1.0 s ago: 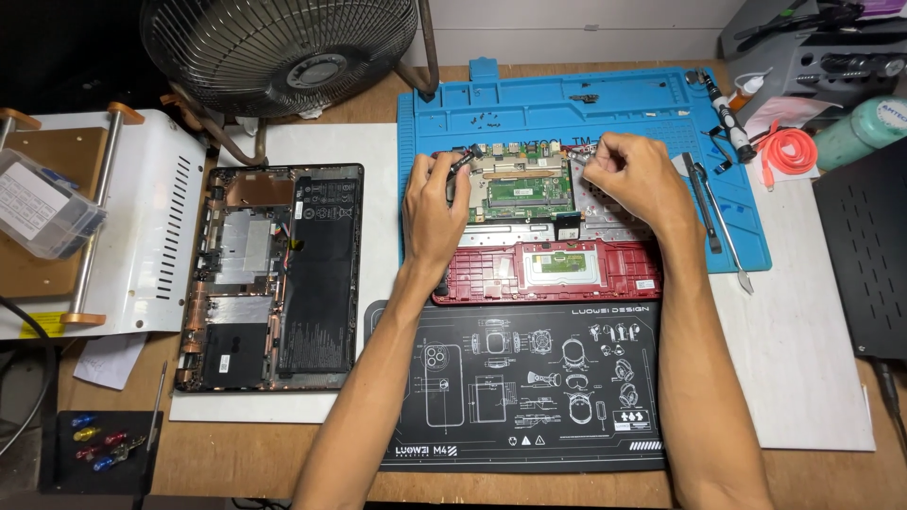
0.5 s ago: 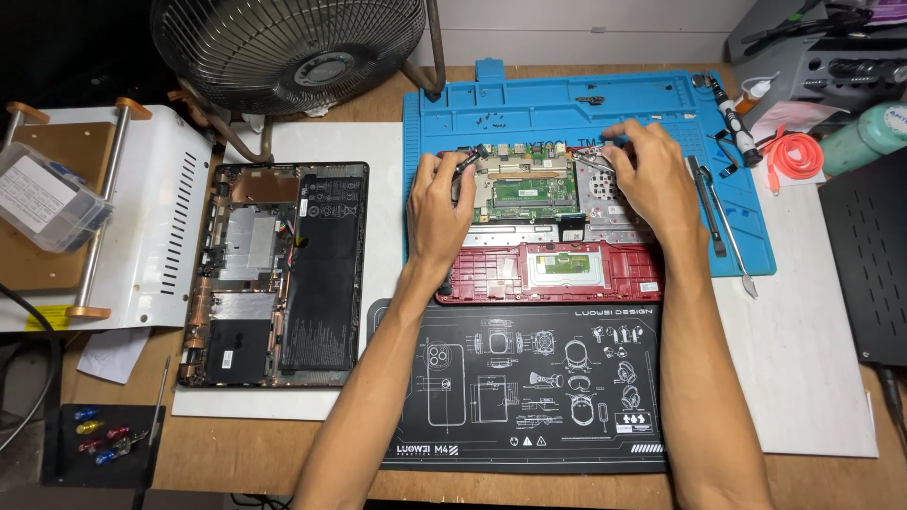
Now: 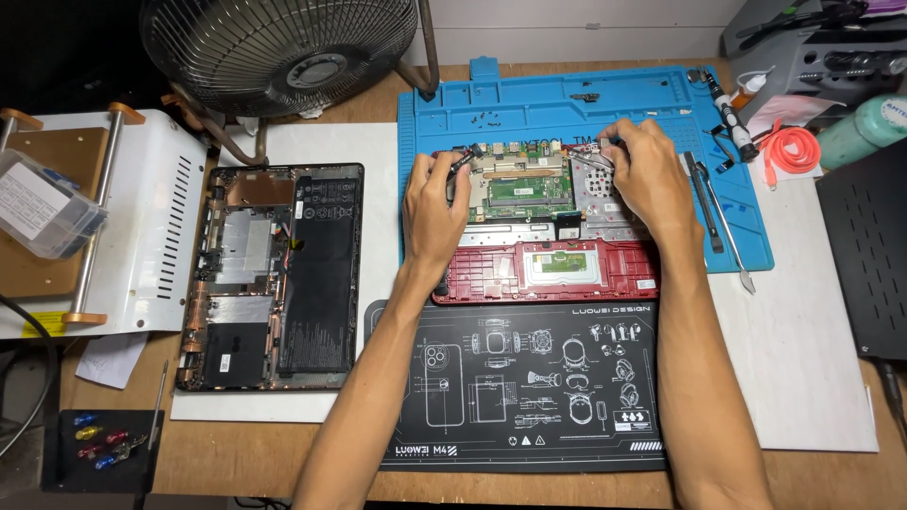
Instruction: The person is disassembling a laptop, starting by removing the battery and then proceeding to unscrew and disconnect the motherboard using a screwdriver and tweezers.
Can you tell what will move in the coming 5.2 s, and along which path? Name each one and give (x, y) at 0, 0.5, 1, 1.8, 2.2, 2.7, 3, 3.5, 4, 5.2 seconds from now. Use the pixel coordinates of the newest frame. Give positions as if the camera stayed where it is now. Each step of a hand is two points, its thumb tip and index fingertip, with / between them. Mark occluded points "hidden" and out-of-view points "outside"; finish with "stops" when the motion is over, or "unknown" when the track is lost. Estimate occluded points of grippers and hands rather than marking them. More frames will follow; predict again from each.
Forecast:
black precision screwdriver with silver cap: (458, 166) (457, 166) (458, 166) (411, 146) (400, 148) (399, 139) (405, 141) (413, 138) stops
left hand: (464, 170)/(463, 164) (464, 170)/(464, 165) (464, 170)/(464, 166) (415, 152)/(417, 135) (411, 147)/(410, 130) (403, 156)/(401, 129) (412, 152)/(405, 130) (423, 152)/(412, 131) stops
right hand: (610, 150)/(601, 138) (611, 146)/(602, 136) (603, 144)/(597, 129) (593, 139)/(594, 113) (591, 142)/(591, 120) stops

